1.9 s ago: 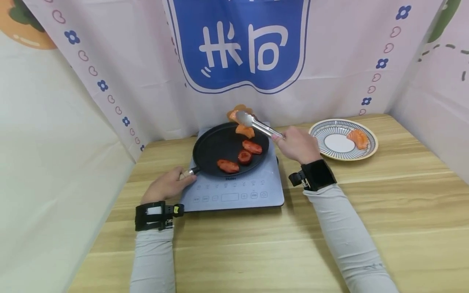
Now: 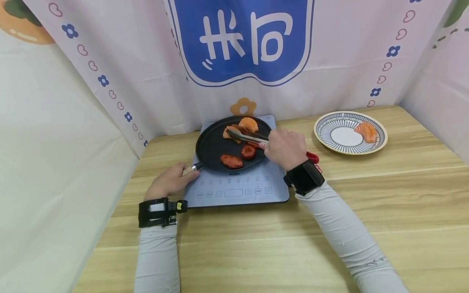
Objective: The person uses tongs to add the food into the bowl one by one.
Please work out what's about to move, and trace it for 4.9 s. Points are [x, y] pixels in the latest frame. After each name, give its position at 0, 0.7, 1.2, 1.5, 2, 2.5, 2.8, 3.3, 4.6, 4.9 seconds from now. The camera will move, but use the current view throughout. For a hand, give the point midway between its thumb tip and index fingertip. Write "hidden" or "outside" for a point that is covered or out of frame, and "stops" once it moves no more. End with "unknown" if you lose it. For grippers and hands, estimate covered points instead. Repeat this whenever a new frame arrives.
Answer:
metal tongs with red handle: [255, 140] [255, 141] [264, 135] [273, 130] [292, 130] [308, 130] [322, 131] [346, 130] [385, 132] [384, 136]
right hand: [261, 148] [262, 149] [272, 145] [282, 143] [299, 143] [317, 145] [331, 145] [353, 146] [397, 147] [396, 150]

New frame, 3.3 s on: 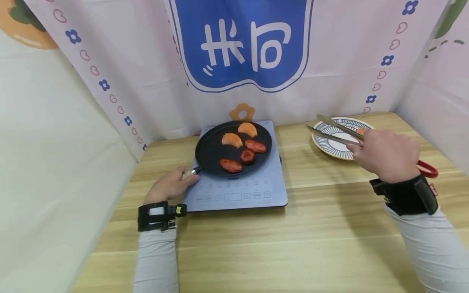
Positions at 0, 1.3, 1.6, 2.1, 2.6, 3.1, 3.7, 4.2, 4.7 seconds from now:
metal tongs with red handle: [343, 135] [380, 137] [379, 141] [354, 141] [353, 144] [354, 144] [353, 141] [352, 140] [354, 137]
orange crescent-shaped food piece: [361, 133] [361, 133] [362, 137] [333, 138] [332, 134] [331, 135] [330, 133] [330, 132] [328, 129]
right hand: [350, 151] [392, 152] [391, 154] [364, 155] [361, 156] [361, 153] [360, 153] [361, 151] [360, 149]

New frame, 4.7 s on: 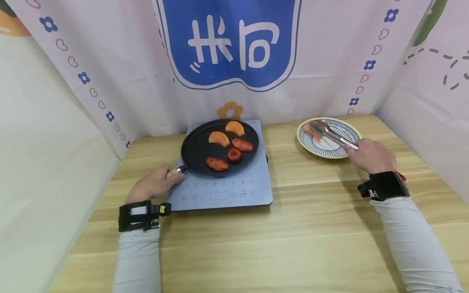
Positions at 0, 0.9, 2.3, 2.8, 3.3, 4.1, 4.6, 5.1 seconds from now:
metal tongs with red handle: [338, 138] [337, 138] [337, 137] [332, 134] [328, 133] [318, 133] [307, 132] [297, 131]
orange crescent-shaped food piece: [313, 130] [313, 132] [311, 128] [305, 125] [302, 123] [292, 123] [281, 124] [271, 123]
right hand: [343, 149] [343, 149] [341, 145] [337, 143] [333, 142] [322, 141] [314, 148] [305, 146]

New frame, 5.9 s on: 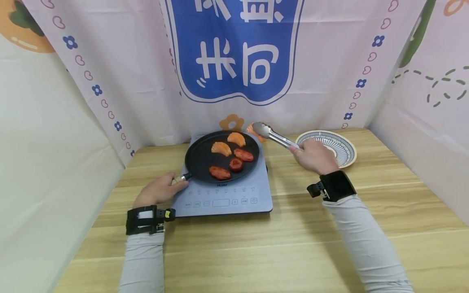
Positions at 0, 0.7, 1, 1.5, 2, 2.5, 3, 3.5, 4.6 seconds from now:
metal tongs with red handle: [281, 140] [263, 138] [253, 143] [238, 151] [231, 156] [228, 158] [229, 155] [247, 155] [296, 144]
orange crescent-shaped food piece: [256, 132] [235, 130] [226, 136] [211, 146] [206, 155] stops
right hand: [290, 153] [272, 151] [261, 155] [246, 162] [238, 165] [234, 166] [237, 167] [256, 169] [303, 161]

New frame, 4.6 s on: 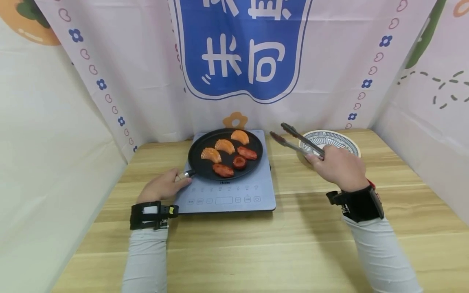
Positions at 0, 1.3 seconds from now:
metal tongs with red handle: [301, 143] [334, 152]
right hand: [308, 160] [339, 163]

